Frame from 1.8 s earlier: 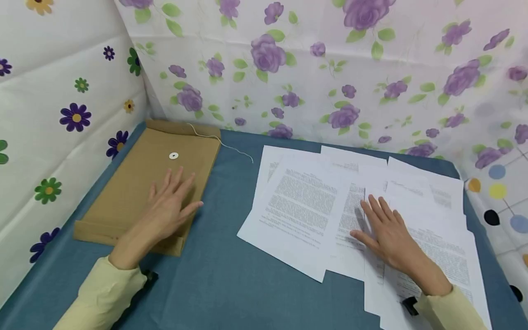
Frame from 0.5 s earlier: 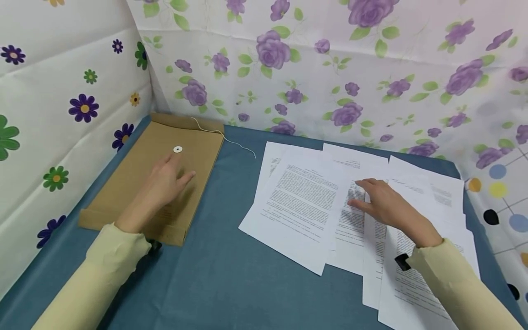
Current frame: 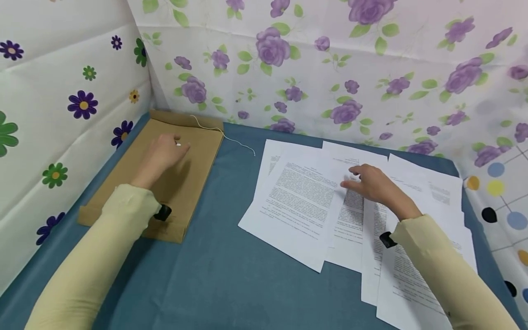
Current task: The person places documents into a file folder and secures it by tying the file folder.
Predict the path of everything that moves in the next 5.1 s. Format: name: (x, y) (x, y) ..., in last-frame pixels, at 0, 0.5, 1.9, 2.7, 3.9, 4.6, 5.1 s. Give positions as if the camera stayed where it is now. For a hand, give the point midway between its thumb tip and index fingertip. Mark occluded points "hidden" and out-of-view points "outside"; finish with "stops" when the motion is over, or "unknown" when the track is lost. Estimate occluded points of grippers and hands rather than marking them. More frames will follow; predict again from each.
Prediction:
brown string-tie file folder: (156, 176) (156, 176) (156, 174) (154, 178) (156, 198) (181, 181) (186, 174)
left hand: (184, 141) (182, 138) (183, 126) (196, 130) (212, 155) (237, 155) (243, 163)

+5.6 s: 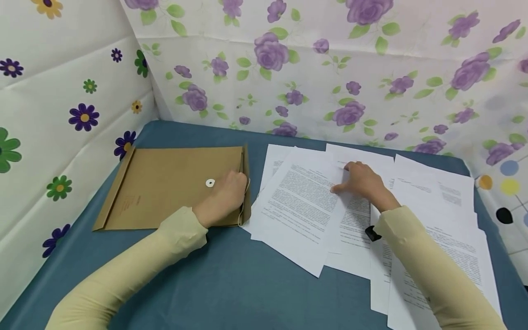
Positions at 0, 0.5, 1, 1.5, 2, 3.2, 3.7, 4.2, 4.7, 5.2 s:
white printed sheet: (298, 205) (306, 204) (340, 172) (333, 114) (289, 112) (287, 172) (291, 170) (288, 169) (286, 169) (282, 167)
left hand: (237, 187) (233, 180) (233, 179) (232, 187) (232, 183) (235, 177) (234, 175) (233, 175) (235, 173) (237, 172)
right hand: (335, 178) (347, 175) (391, 164) (382, 131) (334, 128) (320, 183) (321, 191) (316, 190) (312, 193) (309, 192)

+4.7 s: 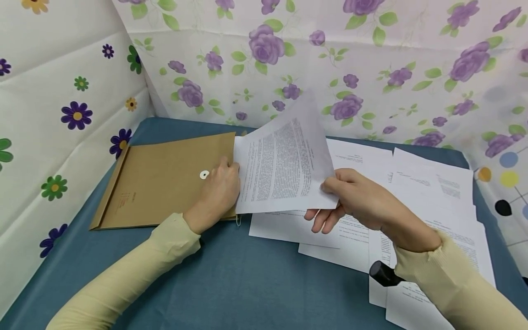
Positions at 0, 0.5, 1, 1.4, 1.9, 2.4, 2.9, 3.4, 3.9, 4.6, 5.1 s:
white printed sheet: (282, 165) (278, 164) (275, 166) (270, 164) (254, 165) (246, 168) (248, 174) (248, 175) (246, 176) (244, 167) (243, 165)
right hand: (309, 190) (305, 188) (301, 186) (293, 182) (271, 162) (249, 170) (255, 180) (244, 178) (245, 181) (233, 182) (235, 189)

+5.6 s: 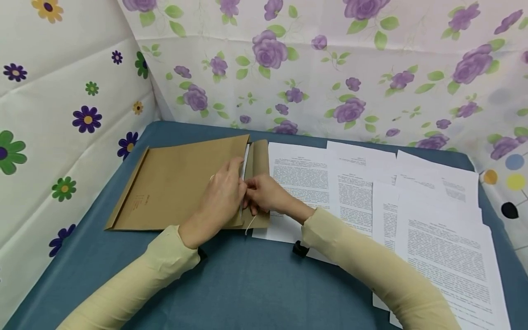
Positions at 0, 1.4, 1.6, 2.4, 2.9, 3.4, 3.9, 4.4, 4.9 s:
brown string-tie file folder: (188, 184) (179, 181) (178, 182) (176, 187) (176, 194) (177, 196) stops
white printed sheet: (245, 165) (238, 154) (237, 155) (237, 164) hidden hidden hidden hidden hidden
left hand: (239, 170) (231, 163) (231, 163) (227, 171) (231, 186) (233, 195) (235, 197) stops
right hand: (240, 194) (263, 212) (261, 204) (290, 162) (302, 156) (298, 159) (300, 160) (300, 158) (308, 154)

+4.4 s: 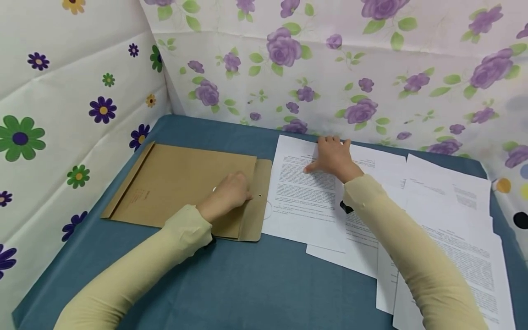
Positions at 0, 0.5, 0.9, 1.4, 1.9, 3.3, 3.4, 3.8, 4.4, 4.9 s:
white printed sheet: (306, 189) (309, 187) (322, 179) (363, 164) (372, 141) (303, 166) (303, 171) (300, 183) (296, 186) (289, 181)
left hand: (245, 194) (244, 196) (242, 197) (242, 196) (237, 191) (233, 182) stops
right hand: (309, 158) (317, 154) (344, 150) (393, 146) (413, 135) (345, 162) (343, 166) (336, 177) (326, 182) (321, 179)

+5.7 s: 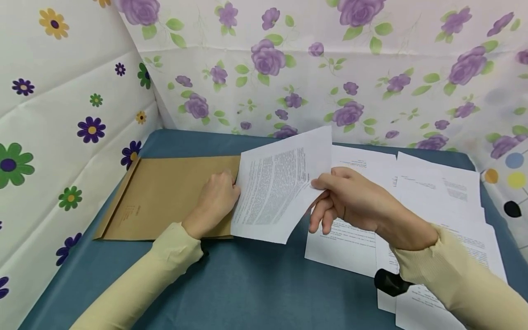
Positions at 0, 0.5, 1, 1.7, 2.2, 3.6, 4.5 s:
white printed sheet: (276, 189) (273, 195) (272, 194) (278, 193) (273, 188) (254, 185) (252, 187)
left hand: (228, 187) (228, 188) (231, 183) (235, 175) (237, 170) (233, 175) (238, 175)
right hand: (315, 194) (312, 191) (304, 181) (319, 188) (295, 171) (274, 180) (253, 180)

